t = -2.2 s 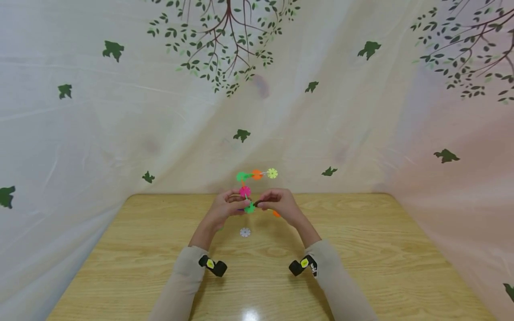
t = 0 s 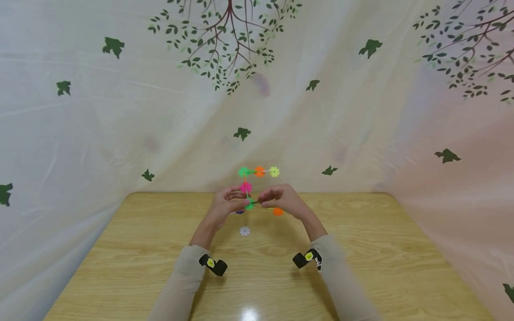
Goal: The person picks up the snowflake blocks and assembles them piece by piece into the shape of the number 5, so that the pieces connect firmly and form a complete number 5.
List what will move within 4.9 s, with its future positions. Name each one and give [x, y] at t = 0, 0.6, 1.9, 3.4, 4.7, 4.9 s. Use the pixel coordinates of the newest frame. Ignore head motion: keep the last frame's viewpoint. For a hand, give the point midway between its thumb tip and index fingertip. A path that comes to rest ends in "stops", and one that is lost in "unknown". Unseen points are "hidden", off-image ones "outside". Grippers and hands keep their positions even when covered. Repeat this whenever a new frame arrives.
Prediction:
orange snowflake block: [278, 211] [278, 211] [275, 213] [264, 198] [260, 197] [259, 197]
right hand: [261, 202] [278, 210] [277, 211] [264, 197] [260, 195] [260, 195]

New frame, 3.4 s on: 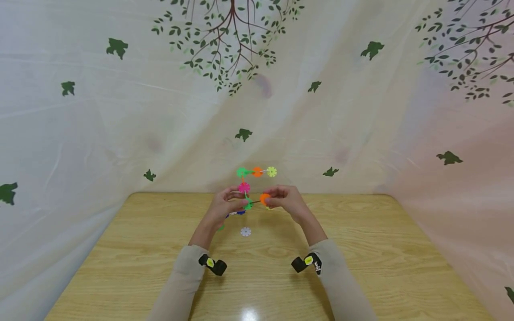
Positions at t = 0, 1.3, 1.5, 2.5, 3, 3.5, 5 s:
multicolored snowflake block chain: [244, 187] [239, 190] [239, 189] [239, 194] [236, 195] [227, 191] [221, 189]
orange snowflake block: [265, 199] [261, 197] [260, 197] [260, 199] [257, 198] [250, 195] [243, 195]
left hand: [248, 195] [253, 202] [253, 201] [257, 204] [259, 202] [250, 194] [242, 195]
right hand: [265, 198] [261, 196] [261, 196] [262, 198] [259, 197] [257, 204] [246, 232]

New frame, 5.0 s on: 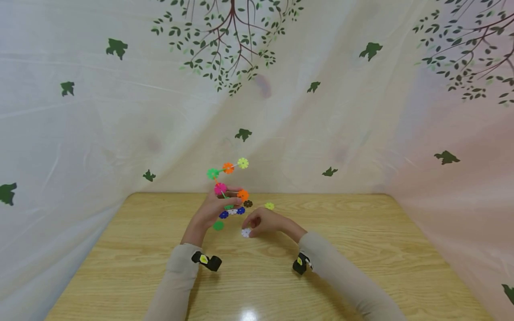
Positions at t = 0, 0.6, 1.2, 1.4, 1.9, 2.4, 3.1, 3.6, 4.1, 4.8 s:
white snowflake block: [247, 233] [251, 232] [252, 211] [254, 203] [256, 198] [254, 196] [254, 195] [256, 193] [254, 193] [250, 193]
right hand: [246, 232] [251, 233] [254, 210] [256, 202] [257, 197] [256, 198] [255, 196] [256, 194] [256, 194] [265, 199]

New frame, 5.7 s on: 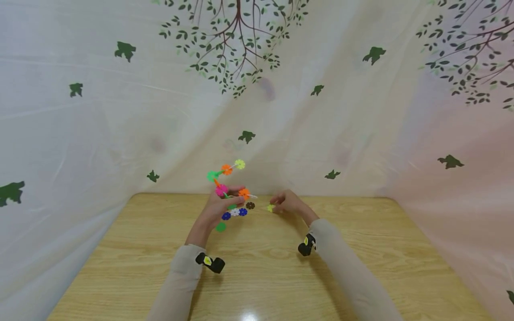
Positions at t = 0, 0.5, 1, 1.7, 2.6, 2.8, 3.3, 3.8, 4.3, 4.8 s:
multicolored snowflake block chain: [222, 191] [222, 191] [221, 190] [219, 189] [221, 189] [220, 188] [218, 188] [219, 189] [220, 187] [219, 181]
yellow snowflake block: [271, 209] [272, 209] [274, 214] [263, 196] [260, 197] [259, 197] [257, 195] stops
right hand: [273, 207] [273, 210] [275, 214] [264, 195] [261, 194] stops

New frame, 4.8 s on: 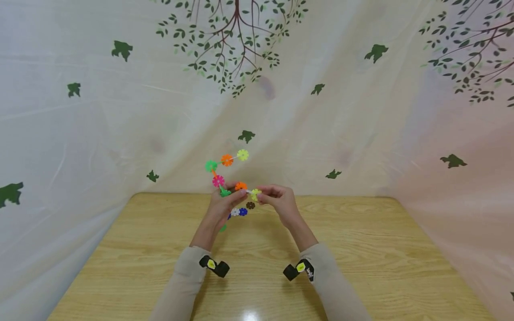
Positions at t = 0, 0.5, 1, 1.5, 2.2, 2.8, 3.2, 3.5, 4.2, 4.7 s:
multicolored snowflake block chain: [218, 181] [218, 184] [209, 181] stops
orange snowflake block: [241, 187] [240, 189] [232, 186] stops
white snowflake block: [248, 191] [247, 192] [240, 190] [238, 193] [239, 194] [239, 192] [238, 190] stops
yellow snowflake block: [255, 194] [254, 196] [248, 192] [246, 197] [246, 198] [246, 196] [245, 192] stops
left hand: [243, 188] [244, 191] [235, 188] [233, 190] [234, 191] [233, 190] [230, 189] [230, 188] stops
right hand: [258, 192] [257, 193] [254, 198] [256, 206] [252, 208] [257, 209] [254, 202] [252, 201] stops

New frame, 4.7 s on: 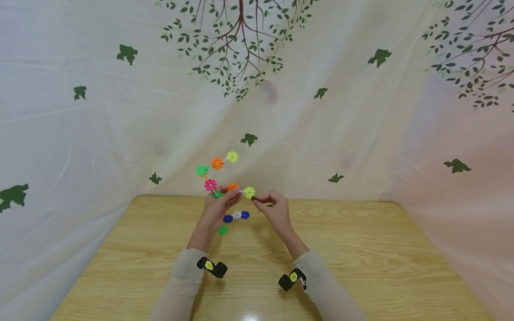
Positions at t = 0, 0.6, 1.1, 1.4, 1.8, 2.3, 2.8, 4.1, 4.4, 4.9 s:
multicolored snowflake block chain: [210, 185] [213, 187] [214, 186] [211, 185] [217, 184] [221, 193] [237, 216] [228, 244] [225, 244] [220, 242]
brown snowflake block: hidden hidden hidden hidden hidden [236, 202] [255, 214] [244, 235] [239, 235] [235, 232]
orange snowflake block: [233, 188] [235, 188] [237, 189] [234, 188] [238, 190] [243, 197] [257, 207] [243, 228] [239, 226] [233, 224]
white snowflake block: [242, 191] [244, 190] [245, 191] [242, 191] [245, 195] [251, 199] [264, 204] hidden hidden hidden
yellow snowflake block: [249, 193] [251, 192] [253, 194] [250, 194] [253, 198] [258, 200] [270, 202] hidden [249, 212] [243, 209]
brown snowflake block: [255, 199] [258, 199] [259, 200] [254, 200] [258, 203] [263, 202] hidden hidden hidden [250, 209]
left hand: [236, 190] [239, 190] [238, 193] [237, 192] [241, 192] [222, 179] [230, 209] [253, 214] [248, 214] [244, 209]
right hand: [256, 201] [257, 200] [257, 201] [255, 200] [257, 198] [262, 199] [273, 199] [254, 213] [252, 207] [253, 212]

